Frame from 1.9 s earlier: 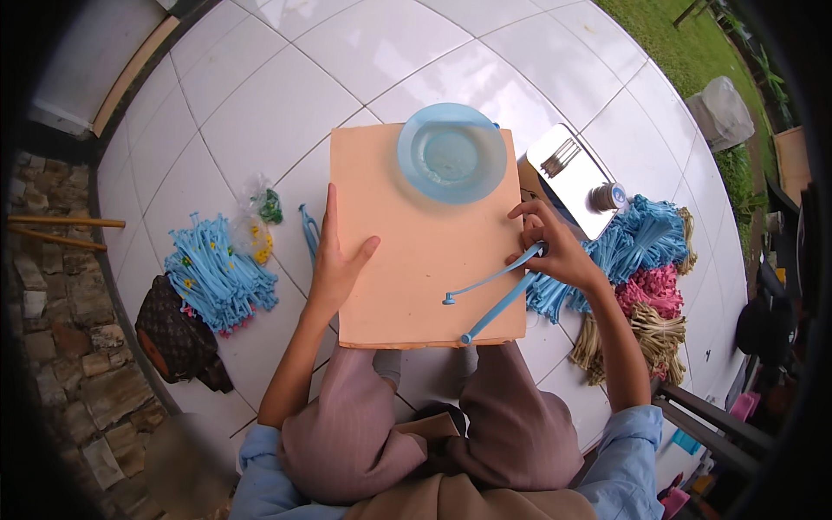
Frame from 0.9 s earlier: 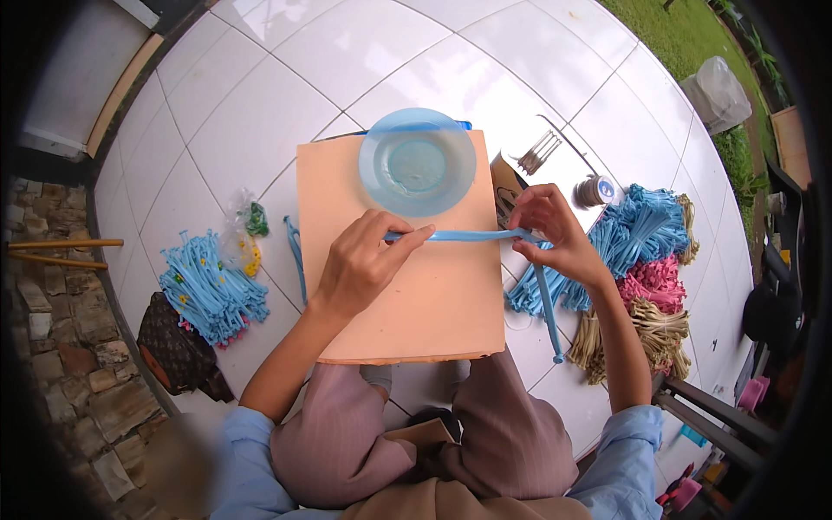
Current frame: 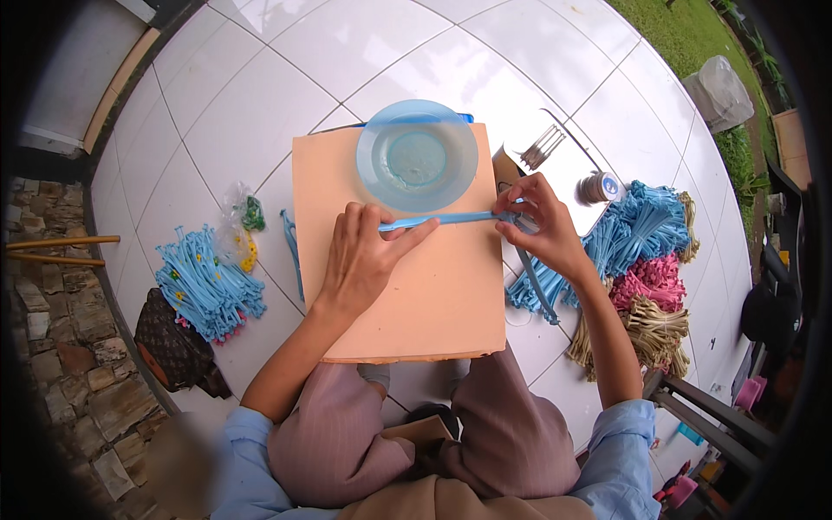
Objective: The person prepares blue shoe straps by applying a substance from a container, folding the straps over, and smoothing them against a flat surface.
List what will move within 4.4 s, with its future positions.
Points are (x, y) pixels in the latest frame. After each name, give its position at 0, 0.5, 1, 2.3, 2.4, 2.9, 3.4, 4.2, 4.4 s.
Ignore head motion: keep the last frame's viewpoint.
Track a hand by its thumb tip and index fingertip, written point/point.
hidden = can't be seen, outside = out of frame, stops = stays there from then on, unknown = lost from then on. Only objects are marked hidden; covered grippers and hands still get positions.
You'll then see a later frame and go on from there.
blue shoe strap: (481, 216) (479, 216) (480, 216) (467, 218) (466, 218) (465, 218) (466, 219) (511, 248) (536, 285)
left hand: (391, 238)/(433, 221) (392, 246)/(433, 222) (394, 251)/(434, 223) (419, 259)/(448, 218) unknown
right hand: (500, 224)/(515, 200) (500, 235)/(517, 206) (494, 239)/(511, 209) (487, 236)/(422, 182) (487, 236)/(422, 184) (511, 227)/(480, 209) (513, 228)/(471, 217) (539, 251)/(546, 231) (580, 278)/(607, 264)

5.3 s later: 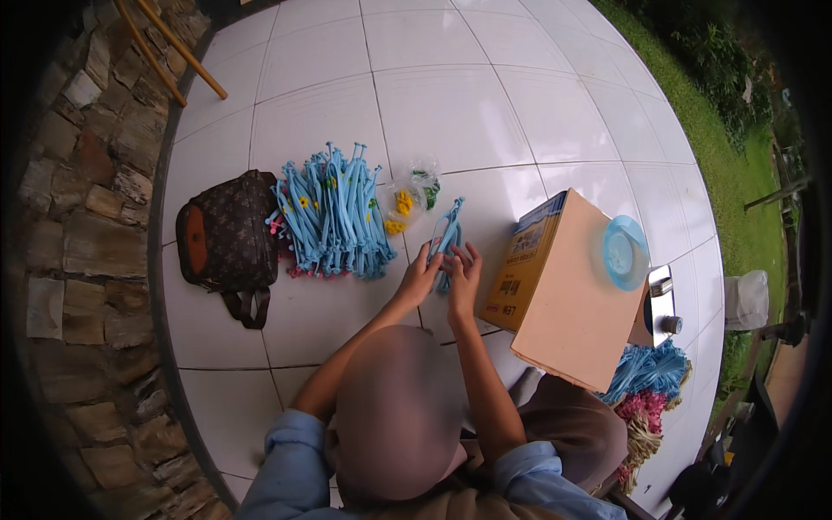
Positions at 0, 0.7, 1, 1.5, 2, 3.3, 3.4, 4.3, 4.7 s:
blue shoe strap: (447, 237) (452, 260) (452, 260) (452, 260) hidden hidden hidden hidden hidden
blue shoe strap: hidden hidden hidden hidden hidden (680, 343) (697, 323) (676, 338) (670, 351)
blue shoe strap: hidden hidden hidden hidden hidden (676, 344) (693, 324) (671, 346) (662, 362)
left hand: (440, 255)/(436, 235) (441, 251)/(432, 234) (524, 195)/(524, 169) (642, 376)/(643, 369) (577, 364)/(587, 354) (665, 360)/(664, 354) (682, 345)/(685, 338) (650, 324)/(656, 311) (646, 324)/(628, 302)
right hand: (456, 253)/(466, 238) (453, 273)/(475, 254) (574, 163)/(574, 136) (666, 345)/(668, 333) (589, 365)/(597, 366) (671, 364)/(685, 367) (687, 350)/(702, 351) (684, 362)/(728, 317) (686, 387)/(735, 335)

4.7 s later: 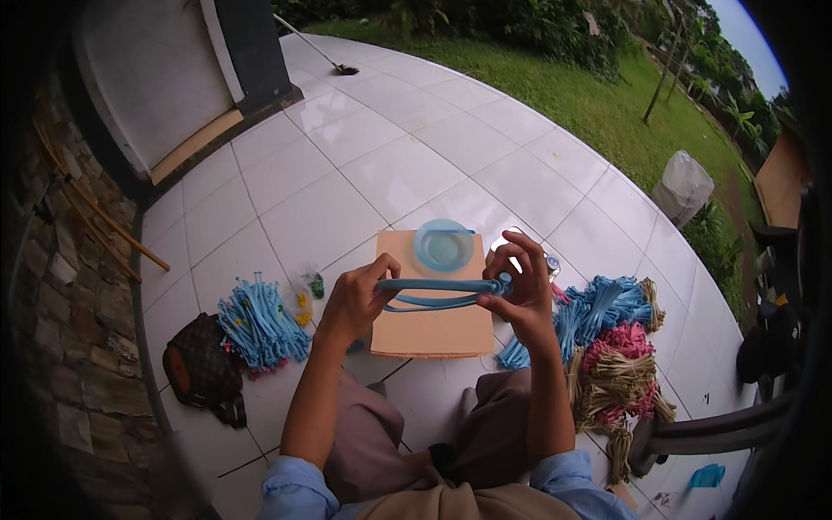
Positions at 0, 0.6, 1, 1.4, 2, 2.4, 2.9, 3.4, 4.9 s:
blue shoe strap: (439, 285) (458, 311) (467, 298) (459, 297) (476, 286) (484, 284) (489, 275) (483, 261) (482, 299)
blue shoe strap: (439, 296) (459, 322) (476, 333) (474, 342) (474, 324) (484, 301) (455, 273) (466, 260) hidden
left hand: (409, 280)/(389, 275) (459, 311)/(467, 293) (468, 303)/(459, 304) (476, 291)/(461, 303) (469, 270)/(475, 300) (471, 298)/(463, 285) (456, 284)/(454, 280) (472, 269)/(464, 272) (454, 307)/(461, 299)
right hand: (475, 300)/(507, 231) (468, 307)/(489, 242) (474, 294)/(499, 238) (474, 291)/(494, 252) (477, 288)/(501, 246) (539, 253)/(551, 232) (544, 260)/(575, 229) (497, 269)/(512, 242) (490, 304)/(479, 297)

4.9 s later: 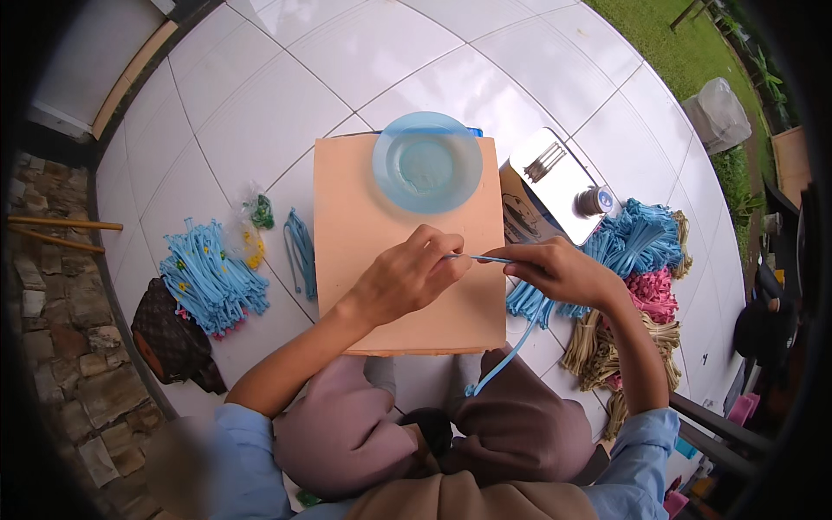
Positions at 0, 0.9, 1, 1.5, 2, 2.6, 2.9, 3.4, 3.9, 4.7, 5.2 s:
blue shoe strap: (494, 260) (486, 221) (487, 222) (483, 224) (477, 225) (473, 223) stops
left hand: (447, 268)/(459, 258) (418, 245)/(444, 227) (415, 246)/(446, 226) (413, 250)/(444, 228) (416, 248)/(443, 229) (416, 251)/(458, 225) (423, 252)/(457, 224) stops
right hand: (506, 272)/(488, 251) (510, 229)/(524, 201) (509, 230)/(523, 202) (494, 251)/(526, 225) (491, 255)/(512, 230) (491, 250)/(501, 232) (493, 247)/(500, 228) (492, 242)/(441, 182) (490, 243)/(424, 192) (498, 248)/(478, 227) (497, 247)/(482, 227)

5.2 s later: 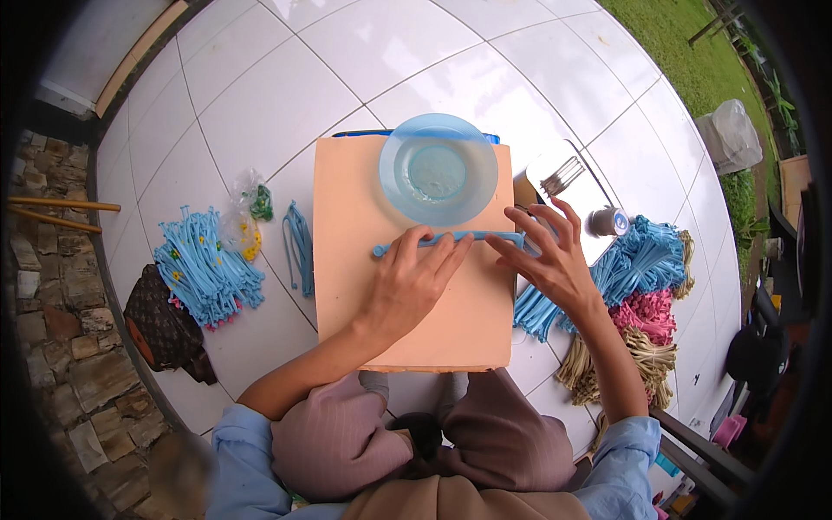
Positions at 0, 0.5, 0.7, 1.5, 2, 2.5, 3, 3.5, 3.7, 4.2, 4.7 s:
blue shoe strap: (481, 235) (493, 245) (521, 282) (578, 357) (729, 300) (644, 329) (630, 301) (514, 260) (503, 242) stops
left hand: (431, 264)/(465, 235) (433, 267)/(452, 246) (442, 281)/(452, 272) (615, 330)/(643, 293) (668, 396)/(655, 310) (709, 283)/(702, 158) (598, 216)/(586, 173) (426, 265)/(446, 253) (417, 257)/(449, 242) (413, 250)/(444, 235) (412, 252)/(445, 236)
right hand: (504, 263)/(491, 242) (524, 253)/(527, 232) (562, 279)/(576, 253) (688, 300)/(717, 222) (745, 322)/(770, 247) (621, 347)/(679, 266) (621, 300)/(682, 243) (528, 260)/(580, 181) (519, 241)/(569, 170) (515, 234)/(558, 167) (515, 238)/(555, 171)

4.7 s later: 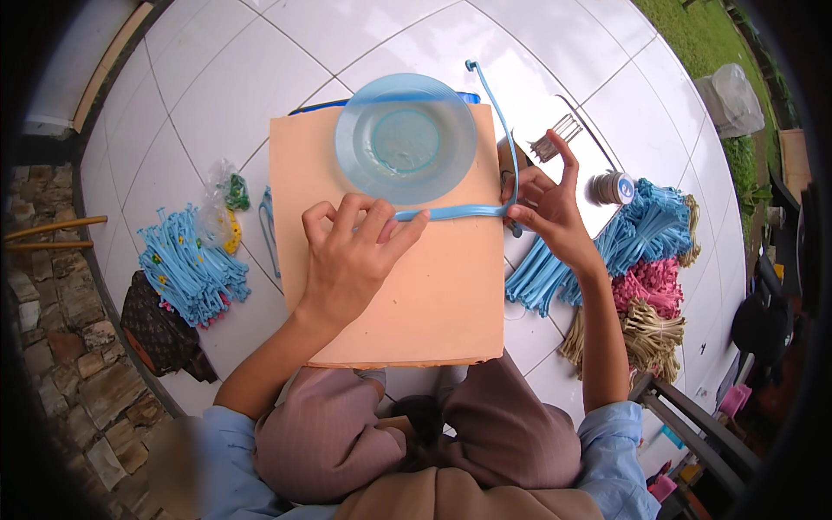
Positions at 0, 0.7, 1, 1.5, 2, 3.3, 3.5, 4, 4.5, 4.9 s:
blue shoe strap: (489, 211) (492, 229) (490, 229) (488, 229) (489, 228) (483, 227) stops
left hand: (387, 234)/(423, 213) (390, 248)/(416, 229) (386, 250)/(413, 229) (385, 243)/(435, 229) (382, 247)/(436, 232) (433, 268)/(464, 234) (433, 267)/(457, 233) (435, 268)/(457, 232) (441, 272)/(457, 231) (438, 274)/(453, 236)
right hand: (505, 210)/(548, 131) (513, 228)/(557, 149) (512, 223)/(550, 149) (507, 223)/(542, 146) (505, 220)/(539, 145) (508, 221)/(525, 172) (513, 220)/(521, 164) (490, 194)/(417, 166) (486, 195)/(408, 161) (508, 224)/(478, 207)

